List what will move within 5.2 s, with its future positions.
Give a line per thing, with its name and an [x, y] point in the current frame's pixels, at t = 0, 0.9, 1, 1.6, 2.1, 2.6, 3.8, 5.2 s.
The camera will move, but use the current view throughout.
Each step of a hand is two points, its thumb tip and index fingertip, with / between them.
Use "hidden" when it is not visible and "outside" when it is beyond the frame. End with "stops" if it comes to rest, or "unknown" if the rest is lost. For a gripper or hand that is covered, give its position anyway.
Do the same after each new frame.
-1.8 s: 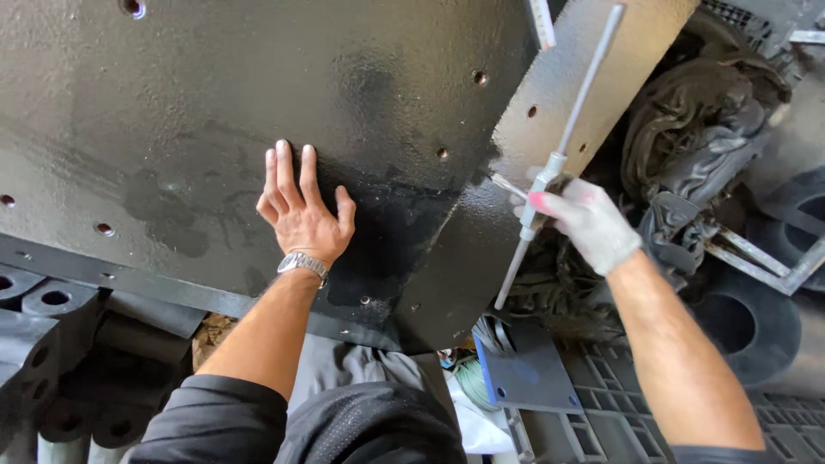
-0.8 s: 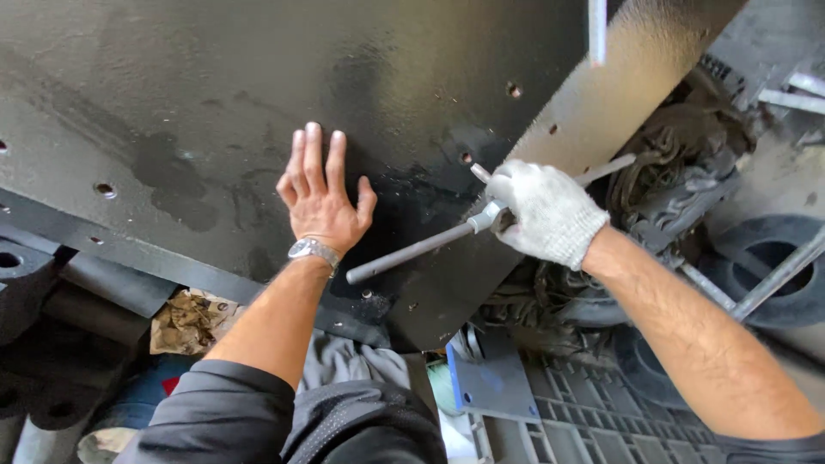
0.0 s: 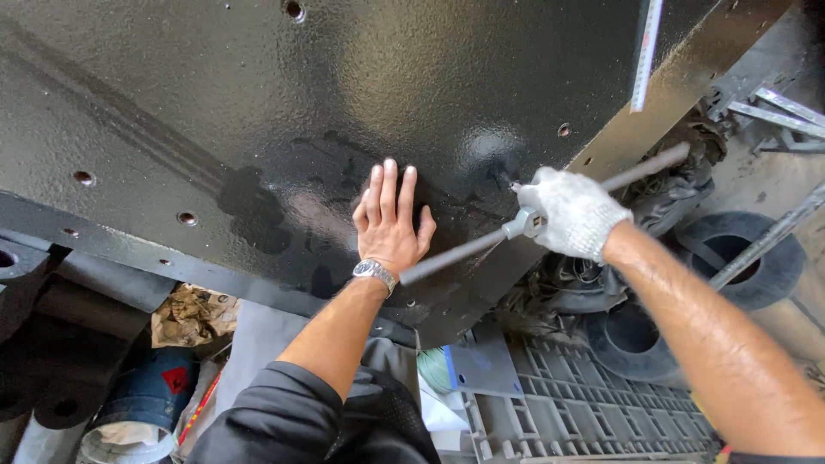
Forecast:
grey metal tap wrench with tap: [549, 213] [536, 200] [535, 198] [544, 221] [536, 218] [523, 211] [537, 210] [535, 223]
left hand: [426, 210]/[409, 169] [484, 248]/[485, 244] [482, 240]/[479, 246] [490, 263]/[491, 251] [495, 283]/[487, 270] [460, 228]/[453, 226] [481, 245]/[477, 241] [464, 240]/[457, 232]
right hand: [532, 230]/[525, 205] [529, 201]/[547, 180] [526, 215]/[523, 180] [533, 229]/[524, 210] [511, 204]/[511, 201] [523, 206]/[550, 160] [547, 229]/[544, 186] [594, 203]/[618, 196]

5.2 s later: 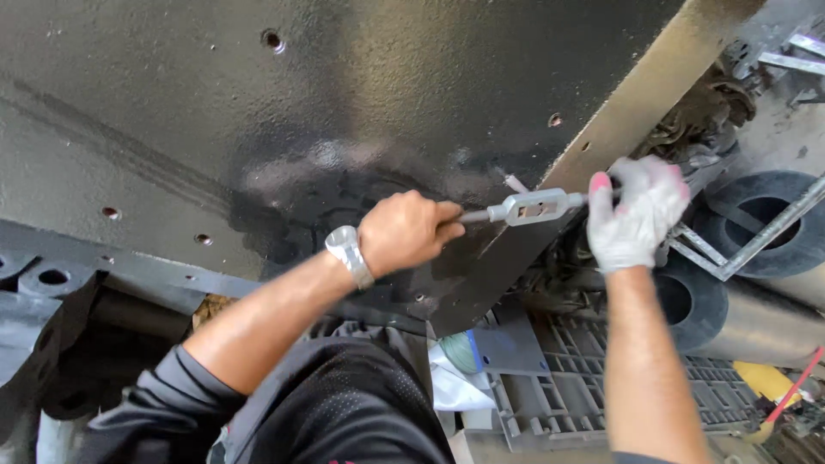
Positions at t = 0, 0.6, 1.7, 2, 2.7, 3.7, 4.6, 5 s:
grey metal tap wrench with tap: [536, 206] [553, 232] [560, 235] [541, 235] [576, 228] [533, 214] [539, 206] [592, 234]
left hand: [460, 229]/[453, 220] [368, 178]/[363, 135] [366, 179]/[365, 132] [364, 181]/[363, 132] [377, 186]/[375, 138] [365, 178]/[365, 132] [370, 181]/[365, 132] [380, 183]/[377, 136]
right hand: [601, 180]/[628, 171] [433, 251]/[400, 253] [566, 123]/[500, 84] [613, 58]/[628, 82] [459, 195]/[436, 221] [580, 245]/[570, 280] [575, 263]/[580, 267] [489, 267]/[492, 210]

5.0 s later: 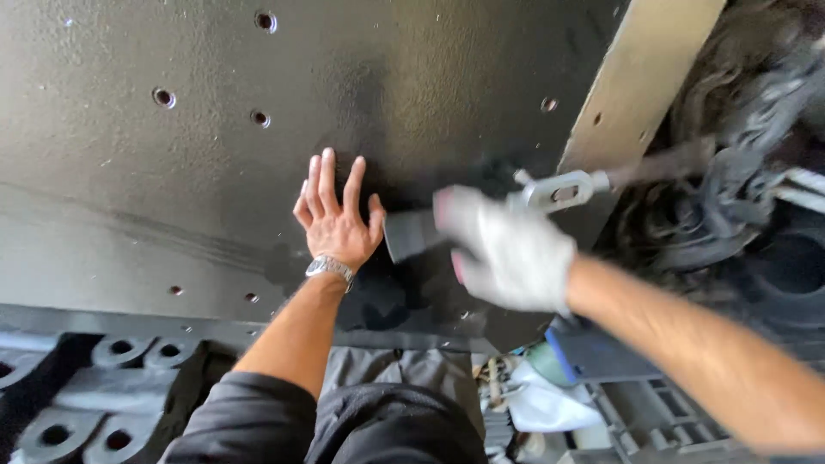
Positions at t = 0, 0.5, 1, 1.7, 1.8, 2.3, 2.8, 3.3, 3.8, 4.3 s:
grey metal tap wrench with tap: [561, 192] [561, 187] [558, 182] [587, 201] [611, 174] [610, 126] [600, 110] [601, 125] [562, 122] [593, 126]
right hand: [465, 249]/[456, 195] [513, 258]/[493, 218] [513, 233]/[505, 211] [550, 211]/[547, 172] [571, 191]/[566, 146] [587, 150]/[565, 114] [596, 131]/[567, 104] [574, 103]/[571, 107] [568, 100]/[590, 62] [584, 142]/[587, 112]

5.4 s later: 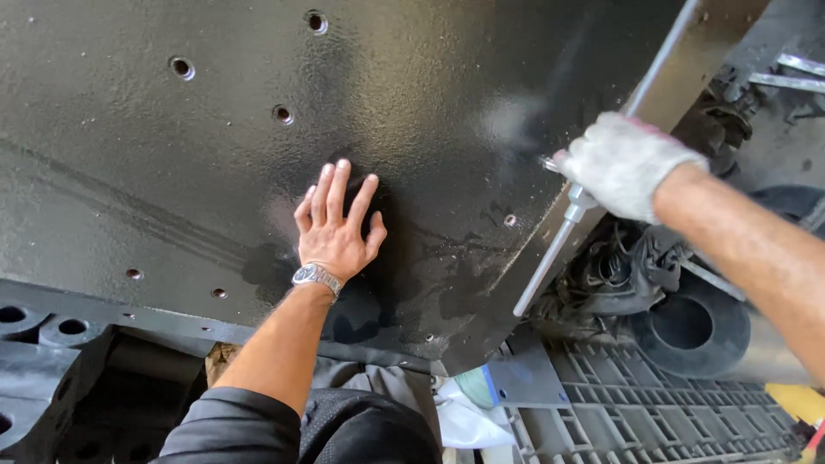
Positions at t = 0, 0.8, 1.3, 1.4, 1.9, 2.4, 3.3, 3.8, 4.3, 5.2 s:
grey metal tap wrench with tap: [597, 170] [586, 176] [584, 181] [582, 178] [587, 180] [619, 164] [580, 151] [605, 183] [581, 183] [610, 154]
left hand: [376, 217]/[371, 177] [371, 215]/[367, 176] [372, 213]/[368, 174] [372, 212]/[367, 173] [374, 216]/[370, 174] [369, 208]/[364, 168] [362, 212]/[356, 170] [361, 220]/[356, 178] [365, 221]/[360, 179] [356, 208]/[350, 168]
right hand: [593, 172]/[575, 162] [553, 177]/[560, 176] [559, 160]/[563, 154] [569, 148]/[578, 148] [677, 98]/[692, 115] [510, 169]/[487, 194] [624, 212]/[611, 235] [578, 13]/outside [560, 12]/[584, 33] [486, 188]/[489, 227]

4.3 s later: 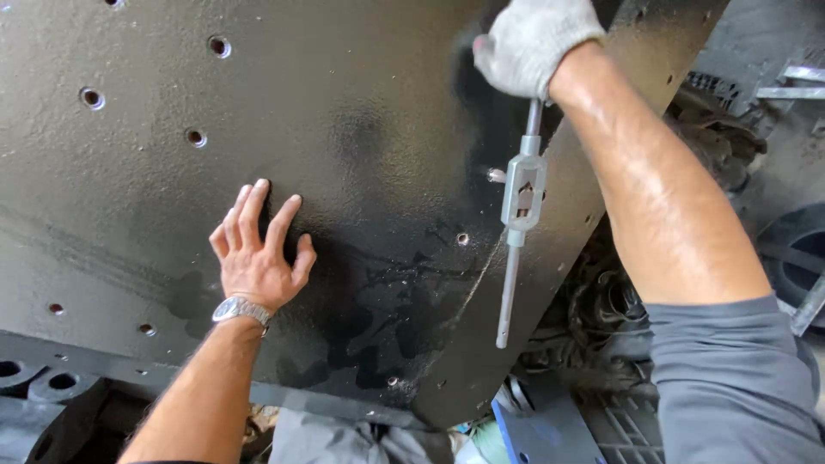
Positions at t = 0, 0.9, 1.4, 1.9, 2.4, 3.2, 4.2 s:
grey metal tap wrench with tap: [525, 192] [522, 151] [520, 171] [502, 160] [516, 159] [512, 173] [515, 180]
left hand: [307, 238]/[298, 194] [299, 225]/[288, 184] [288, 227]/[277, 185] [287, 224]/[275, 183] [291, 231]/[279, 189] [297, 233]/[287, 192] [303, 232]/[292, 189]
right hand: [470, 25]/[506, 45] [403, 193]/[411, 233] [468, 0]/[446, 24] [586, 200]/[606, 208] [393, 230]/[403, 212] [555, 193]/[569, 190] [488, 176]/[497, 166]

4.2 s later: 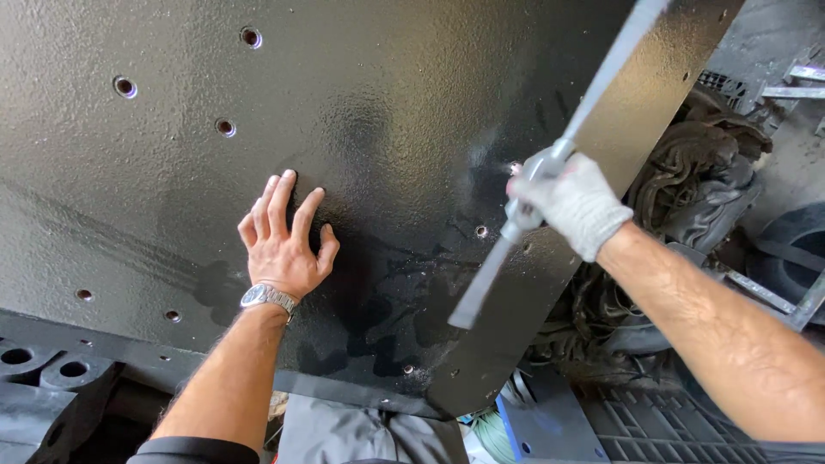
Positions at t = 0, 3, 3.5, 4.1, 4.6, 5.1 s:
grey metal tap wrench with tap: [539, 188] hidden hidden [580, 306] [624, 284] [552, 180]
left hand: [327, 233]/[319, 191] [402, 290]/[401, 280] [384, 325]/[385, 308] [515, 297]/[515, 287] [408, 182]/[394, 175] [415, 161]/[399, 119]

